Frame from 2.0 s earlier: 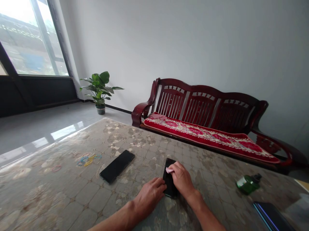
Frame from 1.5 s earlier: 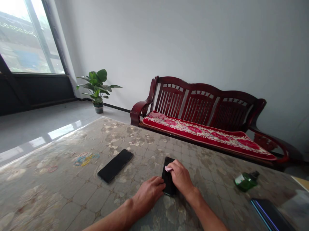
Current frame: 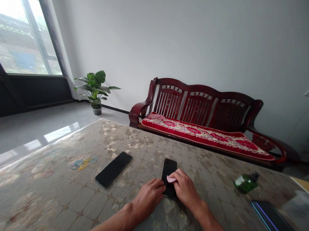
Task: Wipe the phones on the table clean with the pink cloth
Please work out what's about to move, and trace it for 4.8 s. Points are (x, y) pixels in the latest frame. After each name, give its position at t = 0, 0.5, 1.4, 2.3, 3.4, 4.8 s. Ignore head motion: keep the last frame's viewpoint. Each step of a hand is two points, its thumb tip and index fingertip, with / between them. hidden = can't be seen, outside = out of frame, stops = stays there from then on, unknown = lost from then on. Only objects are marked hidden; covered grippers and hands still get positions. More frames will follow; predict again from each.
small pink cloth: (171, 179) (171, 167) (168, 163) (170, 169) (168, 181) (165, 170)
right hand: (176, 179)/(170, 182) (175, 167)/(170, 169) (171, 163)/(167, 165) (173, 168)/(169, 171) (172, 180)/(166, 182) (168, 170)/(164, 172)

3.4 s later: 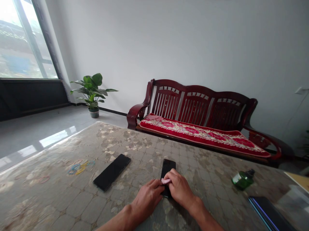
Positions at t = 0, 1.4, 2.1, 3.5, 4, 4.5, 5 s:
small pink cloth: (166, 182) (164, 171) (165, 178) (167, 171) (167, 178) (171, 172) (173, 175)
left hand: (160, 196)/(165, 195) (160, 195)/(165, 194) (160, 196)/(165, 195) (162, 194)/(159, 199) (161, 194)/(160, 199) (157, 195)/(165, 184) (166, 173)/(164, 175)
right hand: (170, 180)/(164, 183) (166, 170)/(163, 173) (169, 178)/(164, 180) (169, 171)/(167, 174) (170, 178)/(165, 180) (171, 171)/(170, 173) (172, 174)/(170, 174)

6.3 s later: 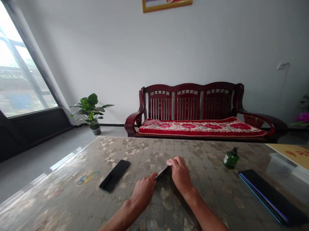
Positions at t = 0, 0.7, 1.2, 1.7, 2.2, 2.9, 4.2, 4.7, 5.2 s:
small pink cloth: (169, 163) (156, 177) (161, 175) (170, 172) (174, 169) (176, 171) (185, 165) (167, 162) (168, 170)
phone with rose-gold back: (163, 175) (160, 178) (156, 181) (160, 181) (162, 179) (167, 177) (171, 170) (161, 171) (154, 176)
left hand: (155, 181)/(158, 179) (151, 182)/(153, 183) (149, 183)/(153, 184) (147, 184)/(151, 184) (150, 179)/(154, 180) (161, 179)/(161, 180) (169, 170)/(169, 172) (160, 171)/(162, 170) (150, 176)/(150, 173)
right hand: (171, 163)/(166, 164) (159, 175)/(156, 178) (165, 175)/(161, 177) (173, 172)/(169, 174) (175, 168)/(172, 169) (176, 171)/(173, 169) (183, 165)/(180, 164) (168, 164)/(163, 161) (171, 170)/(165, 170)

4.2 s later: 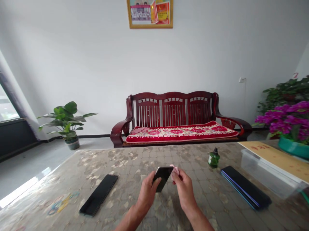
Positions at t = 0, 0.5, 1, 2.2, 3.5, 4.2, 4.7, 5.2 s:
small pink cloth: (175, 169) (157, 169) (159, 178) (165, 177) (167, 174) (171, 172) stops
phone with rose-gold back: (162, 178) (152, 180) (145, 187) (155, 187) (155, 186) (157, 185) (161, 183) (156, 183)
left hand: (159, 178)/(160, 180) (151, 180)/(153, 179) (140, 187)/(141, 184) (151, 190)/(151, 193) (149, 188)/(148, 193) (147, 190)/(148, 190) (157, 184)/(159, 184) (162, 178)/(163, 179)
right hand: (173, 170)/(170, 170) (159, 171)/(154, 168) (161, 177)/(156, 179) (170, 177)/(164, 180) (170, 175)/(166, 178) (172, 171)/(169, 170) stops

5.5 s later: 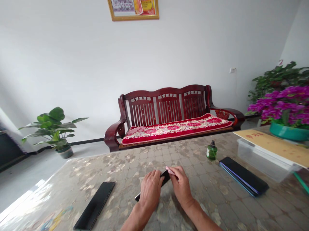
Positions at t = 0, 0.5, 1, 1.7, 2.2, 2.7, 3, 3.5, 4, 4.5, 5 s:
small pink cloth: (170, 171) (169, 170) (166, 171) (169, 174) (158, 182) (163, 181) (157, 189) (162, 180) (170, 174) (165, 180) (163, 186)
phone with rose-gold back: (155, 184) (157, 180) (157, 180) (157, 180) (153, 183) (153, 192) (150, 195) (150, 193) (162, 201) (167, 206) (172, 213)
left hand: (161, 177)/(161, 179) (159, 175)/(161, 177) (157, 176)/(159, 177) (152, 178)/(153, 177) (154, 185)/(154, 185) (148, 200)/(151, 197) (147, 199)/(149, 197) (146, 200)/(149, 198) (154, 220)/(164, 209) outside/(172, 218) outside/(177, 224)
right hand: (171, 172)/(167, 168) (171, 172)/(167, 165) (170, 173)/(164, 166) (165, 175)/(164, 172) (160, 183)/(154, 179) (167, 181)/(160, 179) (161, 189)/(154, 185) (166, 179)/(159, 177) (169, 173)/(167, 170) (166, 179)/(162, 178) (166, 185)/(162, 188)

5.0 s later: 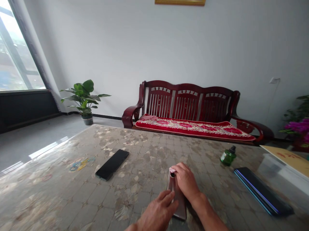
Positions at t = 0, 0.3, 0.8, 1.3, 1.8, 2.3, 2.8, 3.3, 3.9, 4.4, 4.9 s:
small pink cloth: (172, 170) (172, 169) (172, 170) (174, 186) (177, 174) (177, 171) (177, 171) (176, 170) (177, 173) (174, 166) (172, 163)
phone with rose-gold back: (177, 194) (177, 194) (177, 194) (176, 194) (177, 194) (177, 193) (177, 193) (177, 192) (178, 193) (177, 190) (174, 180)
left hand: (168, 215)/(180, 205) (167, 222)/(180, 209) (177, 221)/(179, 212) (175, 215)/(180, 207) (173, 216)/(179, 208) (173, 211)/(179, 207) (173, 211)/(179, 206) (174, 211)/(179, 207) (175, 210)/(178, 206) (175, 207)/(178, 203) (170, 197)/(177, 190)
right hand: (175, 170)/(171, 171) (176, 170)/(170, 171) (176, 169)/(170, 171) (178, 186)/(173, 190) (179, 174)/(175, 177) (179, 171)/(175, 173) (180, 172)/(176, 173) (180, 171)/(175, 173) (179, 175)/(175, 176) (177, 166)/(173, 168) (175, 163)/(170, 165)

